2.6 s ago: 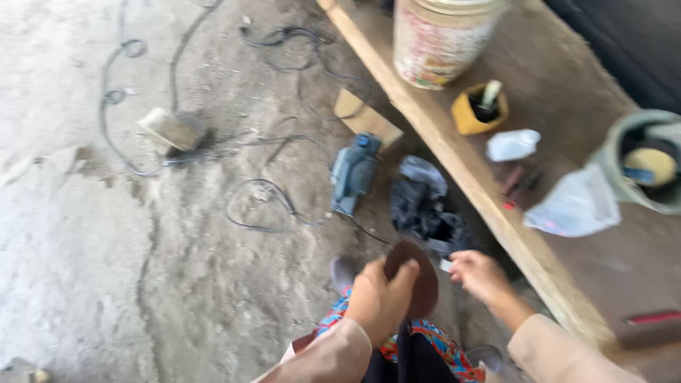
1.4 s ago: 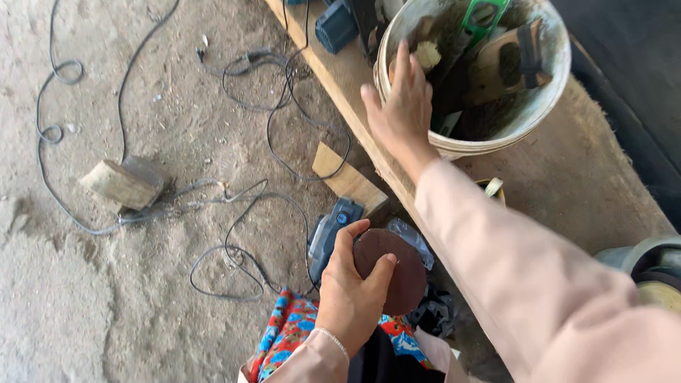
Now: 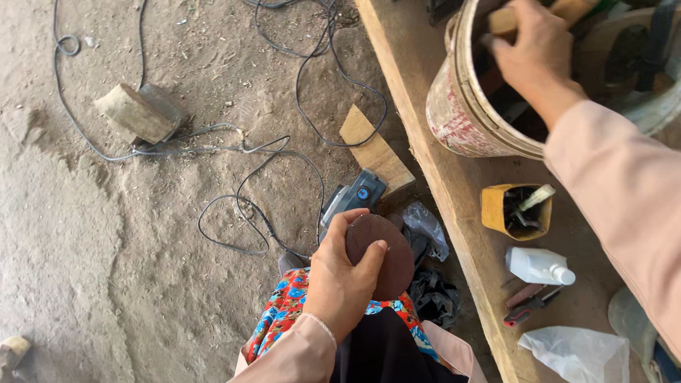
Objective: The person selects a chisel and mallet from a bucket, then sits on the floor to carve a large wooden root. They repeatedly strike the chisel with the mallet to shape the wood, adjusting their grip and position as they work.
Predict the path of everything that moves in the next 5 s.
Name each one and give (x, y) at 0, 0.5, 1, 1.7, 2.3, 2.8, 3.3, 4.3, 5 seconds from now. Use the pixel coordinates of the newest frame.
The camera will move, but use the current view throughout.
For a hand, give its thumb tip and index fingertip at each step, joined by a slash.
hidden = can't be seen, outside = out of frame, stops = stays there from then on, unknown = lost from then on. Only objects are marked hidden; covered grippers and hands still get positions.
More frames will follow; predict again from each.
round maroon sanding disc: (380, 256) (369, 254) (378, 265) (407, 270) (416, 275) (393, 272) (403, 276) (451, 250) (460, 260)
chisel with wire-bound wooden handle: hidden hidden hidden hidden hidden hidden hidden (606, 129) (537, 206)
long-handled wooden mallet: (569, 13) (546, 37) (526, 58) (522, 74) stops
left hand: (381, 243)/(365, 214) (369, 241)/(352, 214) (379, 251)/(364, 224) (411, 258)/(396, 228) (419, 263)/(404, 232) (395, 258)/(379, 203) (405, 263)/(395, 208) (446, 235)/(461, 236) (468, 238)/(465, 237)

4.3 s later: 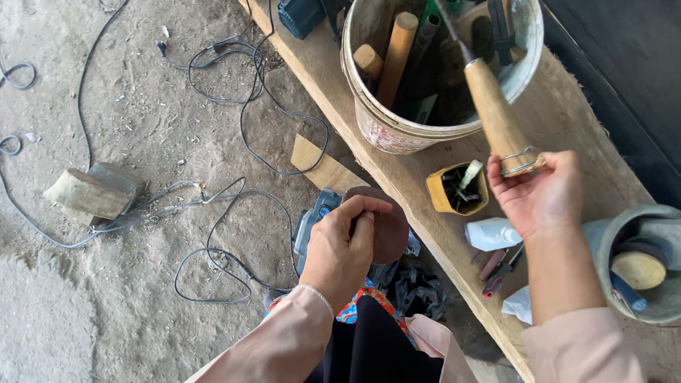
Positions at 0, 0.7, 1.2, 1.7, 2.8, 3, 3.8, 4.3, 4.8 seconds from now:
round maroon sanding disc: (377, 226) (397, 235) (373, 241) (378, 243) (409, 248) (403, 245) (402, 220) (425, 219) (371, 239)
chisel with wire-bound wooden handle: (487, 96) (450, 172) (454, 163) (413, 163) (424, 168) (419, 170) (406, 155) (414, 154) (363, 158)
wide chisel with blue handle: hidden hidden hidden hidden (676, 323) outside (563, 194) (553, 199) (497, 110)
left hand: (368, 213)/(383, 211) (395, 213)/(398, 214) (370, 235)/(376, 223) (392, 188)/(379, 217) (420, 217)/(397, 234) (417, 211)/(392, 228) (397, 175)/(400, 191) (412, 170)/(419, 191) (356, 235)/(358, 232)
right hand: (547, 149)/(515, 145) (448, 238)/(431, 219) (441, 187)/(430, 188) (411, 164)/(389, 169) (642, 351)/(642, 349) (669, 377)/(655, 359) (555, 205)/(537, 220) (571, 225)/(550, 259) (511, 128)/(514, 118)

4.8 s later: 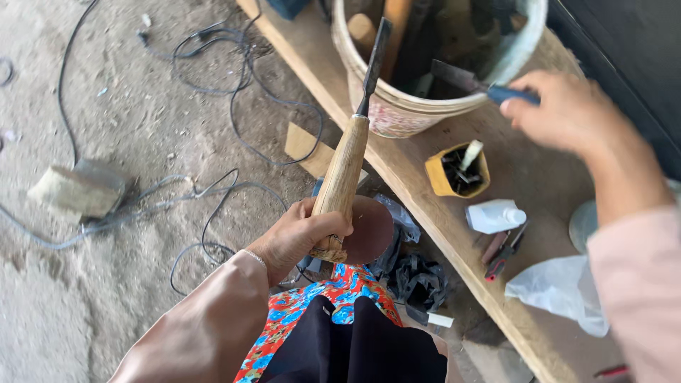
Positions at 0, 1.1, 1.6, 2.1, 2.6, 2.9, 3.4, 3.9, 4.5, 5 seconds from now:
round maroon sanding disc: (364, 230) (142, 348) outside outside outside outside outside outside outside outside
chisel with wire-bound wooden handle: (352, 144) (74, 306) outside outside outside outside outside outside outside outside
left hand: (347, 226)/(350, 223) (116, 361)/(145, 337) outside outside outside outside outside outside outside outside
right hand: (507, 108)/(510, 98) (93, 307)/(116, 297) outside outside outside outside outside outside outside outside

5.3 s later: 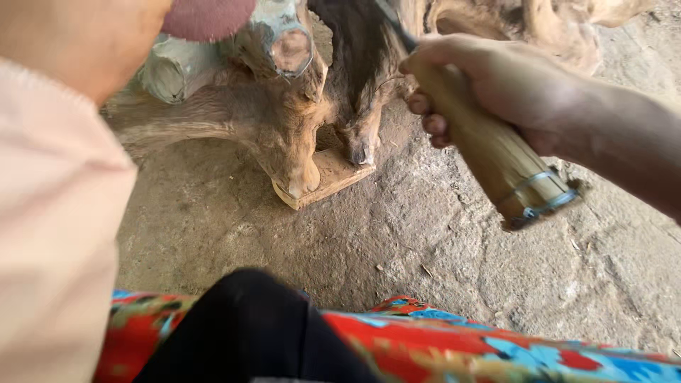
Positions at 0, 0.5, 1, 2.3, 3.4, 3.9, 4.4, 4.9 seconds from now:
round maroon sanding disc: (208, 13) (243, 32) (230, 61) (255, 71) (256, 68) (274, 50) (263, 68) (251, 68)
chisel with wire-bound wooden handle: (452, 96) (406, 112) (406, 114) (364, 82) (405, 104) (416, 88) (388, 112) (345, 140)
left hand: (236, 39)/(221, 4) (231, 47)/(220, 24) (244, 37)/(235, 23) (277, 62)/(255, 50) (263, 65)/(250, 44) (287, 43)/(281, 11) (273, 51)/(249, 43) (266, 58)/(254, 46)
right hand: (427, 53)/(409, 79) (390, 78)/(365, 41) (378, 76)/(341, 44) (344, 46)/(330, 47) (375, 57)/(361, 54) (379, 42)/(354, 20) (351, 56)/(327, 28) (328, 85)/(314, 69)

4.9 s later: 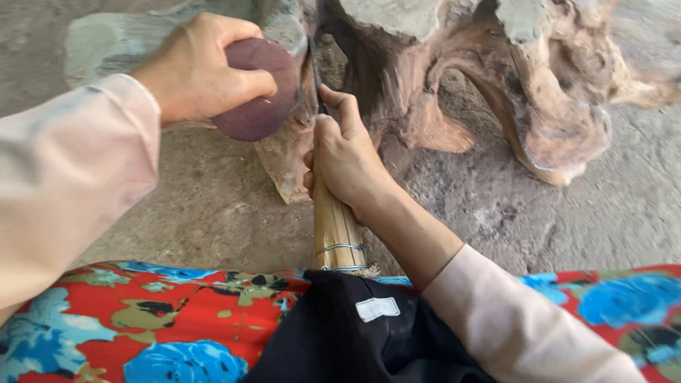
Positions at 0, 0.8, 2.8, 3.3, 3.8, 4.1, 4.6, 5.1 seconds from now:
chisel with wire-bound wooden handle: (330, 165) (331, 155) (348, 180) (367, 183) (329, 198) (321, 209) (321, 208) (320, 193)
left hand: (268, 85)/(264, 68) (262, 87)/(251, 81) unknown
right hand: (322, 116)/(319, 93) (321, 118)/(318, 96) (346, 132)/(338, 105) (363, 139)/(355, 113) (318, 155)/(311, 124) (313, 161)/(307, 134) (308, 151)/(300, 127) (308, 150)/(303, 123)

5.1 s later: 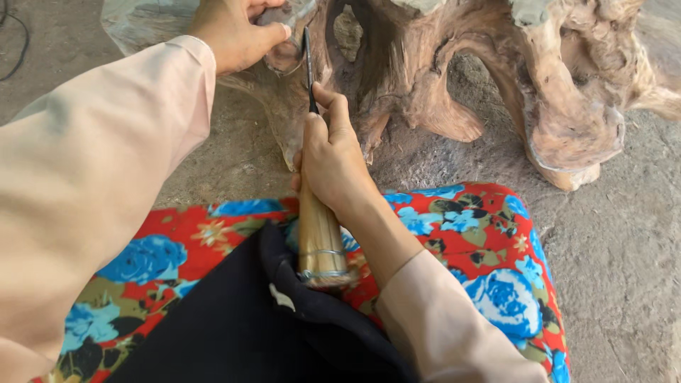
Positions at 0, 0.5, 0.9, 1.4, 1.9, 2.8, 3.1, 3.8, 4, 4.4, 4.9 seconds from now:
chisel with wire-bound wooden handle: (317, 165) (332, 186) (321, 179) (331, 166) (332, 153) (362, 177) (345, 171) (325, 162) (334, 149) (342, 162) (322, 145)
left hand: (289, 29)/outside (281, 19)/(281, 7) (280, 17)/(281, 8) (294, 8)/(285, 5) unknown
right hand: (309, 120)/(310, 93) (318, 132)/(320, 105) (312, 134)/(317, 103) (319, 113)/(317, 83) (327, 118)/(329, 86) (336, 129)/(334, 96) (327, 124)/(322, 93) (318, 109)/(321, 85) (322, 99)/(324, 74) (329, 111)/(338, 81) (320, 105)/(327, 83)

